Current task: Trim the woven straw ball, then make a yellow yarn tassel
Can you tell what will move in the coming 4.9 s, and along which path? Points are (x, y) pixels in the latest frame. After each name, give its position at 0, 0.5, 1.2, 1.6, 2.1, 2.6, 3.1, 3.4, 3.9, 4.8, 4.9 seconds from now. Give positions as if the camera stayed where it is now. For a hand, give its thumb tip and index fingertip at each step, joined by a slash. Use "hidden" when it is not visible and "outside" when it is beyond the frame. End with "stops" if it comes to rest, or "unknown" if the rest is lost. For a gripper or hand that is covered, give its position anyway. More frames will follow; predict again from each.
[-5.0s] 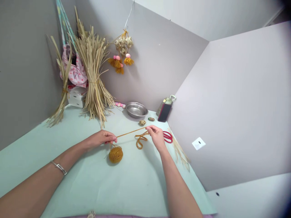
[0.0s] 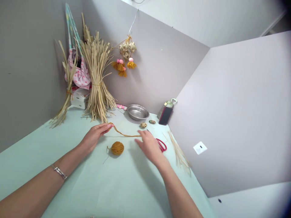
ball of yellow yarn: (117, 148) (157, 126) (169, 136) stops
length of yellow yarn: (126, 136) (136, 136) (141, 138) (136, 122) (127, 118) (130, 138) (126, 141) (122, 138) (124, 139) (125, 148) (125, 148)
left hand: (111, 125)/(114, 126) (113, 126)/(116, 127) (121, 138)/(122, 143) (85, 111)/(86, 109) (57, 110)/(56, 108) (121, 132)/(120, 136) (120, 131)/(119, 137) (113, 127)/(113, 132) (120, 135)/(119, 138) (125, 141)/(125, 144) (125, 139)/(125, 142)
right hand: (138, 142)/(138, 135) (156, 130)/(155, 122) (120, 141)/(118, 135) (157, 127)/(158, 134) (185, 126)/(178, 133) (136, 138)/(138, 145) (140, 137)/(143, 145) (159, 125)/(159, 131) (155, 125)/(155, 128) (128, 138)/(126, 137) (128, 138)/(126, 137)

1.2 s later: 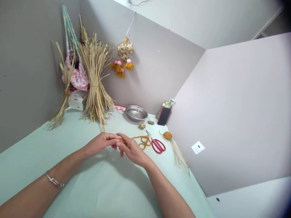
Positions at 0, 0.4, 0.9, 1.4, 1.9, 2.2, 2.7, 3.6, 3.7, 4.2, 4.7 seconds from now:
length of yellow yarn: (141, 139) (136, 124) (126, 119) (130, 139) (125, 143) (122, 139) (124, 140) (125, 149) (125, 150) (125, 150) (123, 152)
left hand: (120, 139)/(121, 144) (83, 113)/(85, 111) (55, 112)/(55, 110) (121, 134)/(120, 138) (119, 132)/(118, 139) (113, 129)/(112, 133) (119, 136)/(119, 140) (125, 143)/(124, 145) (124, 141)/(125, 143) (124, 140)/(125, 136) (122, 139)/(124, 140)
right hand: (119, 142)/(117, 137) (157, 127)/(158, 135) (184, 126)/(177, 134) (136, 139)/(137, 146) (140, 138)/(142, 146) (158, 126)/(158, 132) (154, 126)/(154, 128) (128, 139)/(125, 138) (127, 139)/(125, 138) (127, 139)/(126, 139) (124, 143)/(121, 147)

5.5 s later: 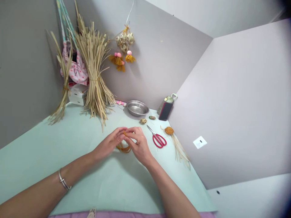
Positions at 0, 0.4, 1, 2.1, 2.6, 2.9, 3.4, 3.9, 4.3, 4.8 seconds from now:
length of yellow yarn: (124, 147) (132, 134) (137, 127) (128, 123) (126, 123) (126, 123) (127, 146) (121, 147) (120, 147) (117, 139)
left hand: (126, 135)/(129, 131) (122, 133)/(119, 143) (105, 122)/(106, 121) (89, 111)/(91, 108) (89, 112)/(86, 112) (90, 110)/(87, 111) (114, 123)/(113, 123) (124, 135)/(126, 129) (125, 136)/(127, 133) (112, 121)/(112, 123)
right hand: (124, 137)/(120, 138) (158, 119)/(156, 122) (176, 122)/(175, 124) (166, 123)/(167, 124) (165, 122)/(167, 123) (164, 122)/(165, 123) (144, 125)/(140, 127) (126, 137)/(125, 145) (125, 139)/(120, 143) (125, 141)/(123, 143)

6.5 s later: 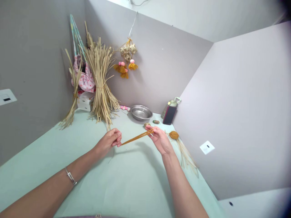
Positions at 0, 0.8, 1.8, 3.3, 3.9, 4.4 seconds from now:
length of yellow yarn: (136, 137) (138, 142) (132, 144) (125, 147) stops
left hand: (122, 132)/(119, 138) (130, 141)/(126, 146) (126, 135)/(125, 140) (129, 138)/(129, 141) (129, 139)/(126, 142) (130, 140)/(128, 144)
right hand: (153, 130)/(152, 132) (151, 128)/(152, 131) (142, 133)/(140, 130) (126, 145)/(128, 139) (126, 144)/(127, 140) (128, 142)/(128, 142)

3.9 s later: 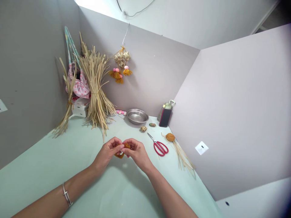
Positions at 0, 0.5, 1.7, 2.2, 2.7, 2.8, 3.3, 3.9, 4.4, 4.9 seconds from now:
length of yellow yarn: (121, 153) (121, 154) (128, 139) (129, 139) (129, 139) (130, 139) (129, 146) (122, 146) (121, 145) (122, 143)
left hand: (124, 144)/(121, 147) (126, 146)/(124, 149) (121, 142)/(120, 143) (121, 142)/(120, 145) (121, 143)/(119, 143) (121, 143)/(119, 144) (119, 139)/(117, 136) (124, 145)/(124, 141) (120, 141)/(120, 139) (120, 140)/(119, 140)
right hand: (122, 150)/(123, 145) (123, 147)/(123, 147) (137, 136)/(138, 136) (138, 135)/(139, 135) (140, 136)/(141, 135) (140, 136)/(141, 135) (134, 142)/(135, 141) (129, 144)/(130, 144) (124, 146)/(125, 143) (120, 150)/(123, 141)

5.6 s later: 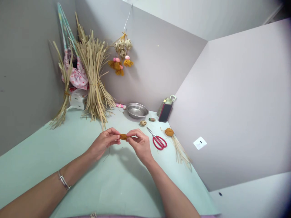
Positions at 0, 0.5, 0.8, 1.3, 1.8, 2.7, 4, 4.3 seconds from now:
length of yellow yarn: (123, 137) (123, 137) (124, 136) (125, 137) (133, 130) (146, 118) (143, 111) (140, 110)
red-handled scissors: (157, 140) (157, 140) (157, 140) (157, 140) (157, 140) (157, 140) (159, 145) (164, 150)
left hand: (121, 135)/(119, 136) (121, 134)/(118, 136) (121, 134)/(118, 136) (122, 135)/(119, 137) (130, 128)/(127, 129) (145, 117)/(143, 116) (141, 111)/(139, 109) (138, 111)/(136, 109)
right hand: (128, 138)/(127, 137) (129, 137)/(128, 135) (161, 128)/(157, 130) (164, 128)/(162, 129) (168, 117)/(167, 119) (159, 131)/(159, 134) (166, 134)/(153, 141) (172, 140)/(159, 145)

